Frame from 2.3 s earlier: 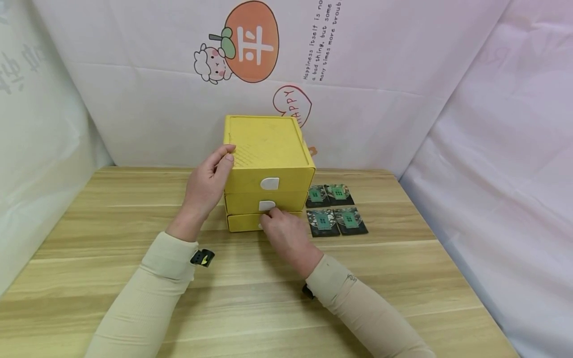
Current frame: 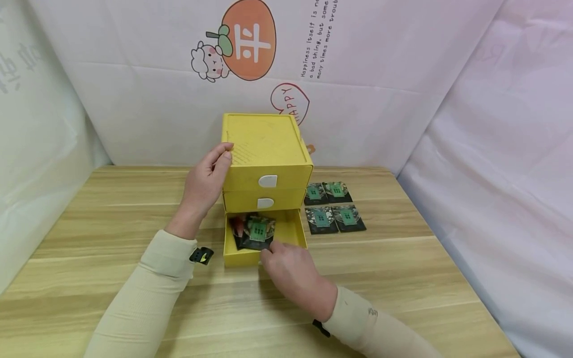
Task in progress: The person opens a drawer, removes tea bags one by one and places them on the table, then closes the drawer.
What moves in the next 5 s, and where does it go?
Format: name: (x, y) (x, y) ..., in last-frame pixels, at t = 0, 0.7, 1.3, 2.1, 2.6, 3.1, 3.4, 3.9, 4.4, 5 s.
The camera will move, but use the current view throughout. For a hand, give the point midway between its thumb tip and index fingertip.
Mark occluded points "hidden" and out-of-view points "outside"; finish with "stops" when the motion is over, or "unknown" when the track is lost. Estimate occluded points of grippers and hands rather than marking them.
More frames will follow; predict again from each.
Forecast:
yellow plastic drawer: (265, 241) (266, 246) (266, 248) (267, 251) stops
green tea bag: (258, 232) (258, 232) (258, 232) (258, 232) (258, 232) (258, 232) (258, 232) (258, 232) (258, 232) (260, 253)
right hand: (277, 257) (276, 270) (278, 277) (278, 284) (278, 287) (276, 289) (271, 282) (275, 243) (272, 253) (269, 260)

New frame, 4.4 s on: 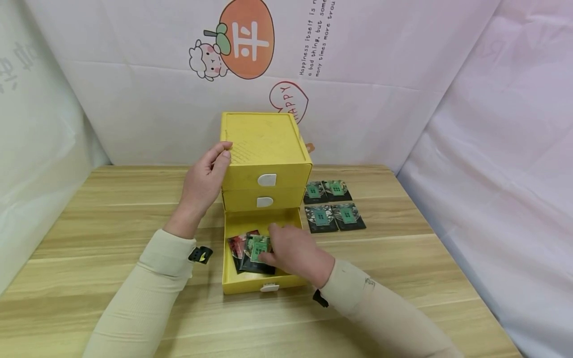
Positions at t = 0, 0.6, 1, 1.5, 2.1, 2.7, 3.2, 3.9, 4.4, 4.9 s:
green tea bag: (260, 253) (259, 253) (259, 252) (260, 252) (260, 245) (272, 237) (297, 224) (331, 229) (328, 246) (329, 249)
right hand: (272, 252) (268, 259) (269, 259) (270, 253) (270, 233) (285, 225) (311, 215) (345, 220) (341, 236) (343, 242)

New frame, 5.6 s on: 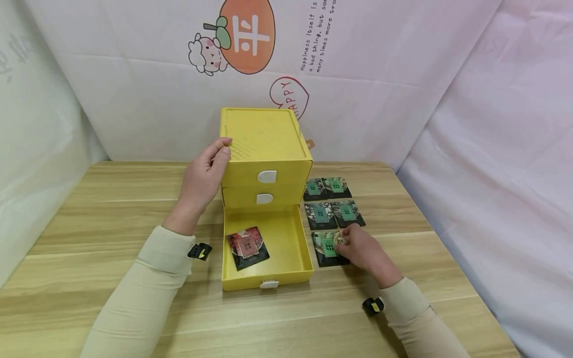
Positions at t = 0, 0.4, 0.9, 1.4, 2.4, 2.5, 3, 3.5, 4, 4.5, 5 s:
right hand: (346, 241) (347, 242) (346, 233) (325, 226) (271, 238) (269, 239) (268, 239) (261, 241) (258, 241) (253, 248) (252, 250)

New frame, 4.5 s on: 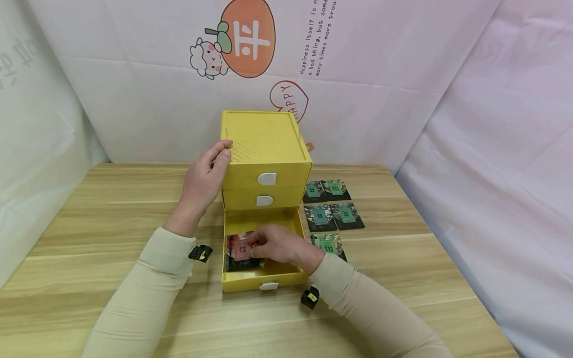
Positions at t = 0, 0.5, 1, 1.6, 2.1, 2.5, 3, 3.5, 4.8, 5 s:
red tea bag: (244, 251) (245, 252) (248, 248) (264, 236) (286, 226) (310, 220) (340, 218) (358, 231) (361, 247) (361, 247)
right hand: (253, 249) (252, 251) (258, 245) (274, 233) (299, 223) (323, 216) (351, 214) (366, 226) (371, 244) (372, 245)

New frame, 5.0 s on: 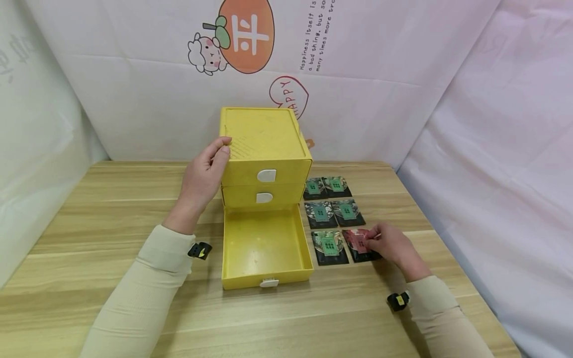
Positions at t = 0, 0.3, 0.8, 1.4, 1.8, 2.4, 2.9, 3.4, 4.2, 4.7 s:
right hand: (373, 242) (374, 242) (375, 242) (375, 241) (372, 230) (349, 215) (318, 226) (280, 257) (267, 282) (270, 282)

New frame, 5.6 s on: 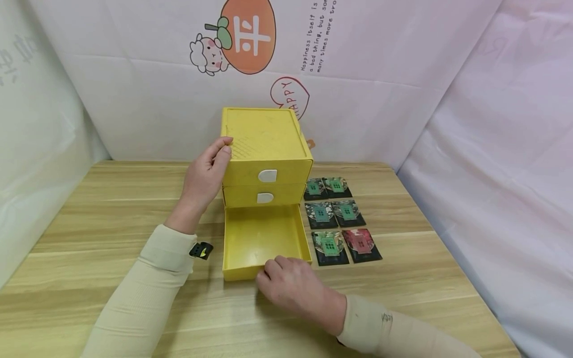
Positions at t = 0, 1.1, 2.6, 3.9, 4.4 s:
yellow plastic drawer: (267, 244) (265, 231) (261, 225) (255, 222) (252, 219)
right hand: (277, 275) (275, 243) (274, 234) (271, 225) (269, 221)

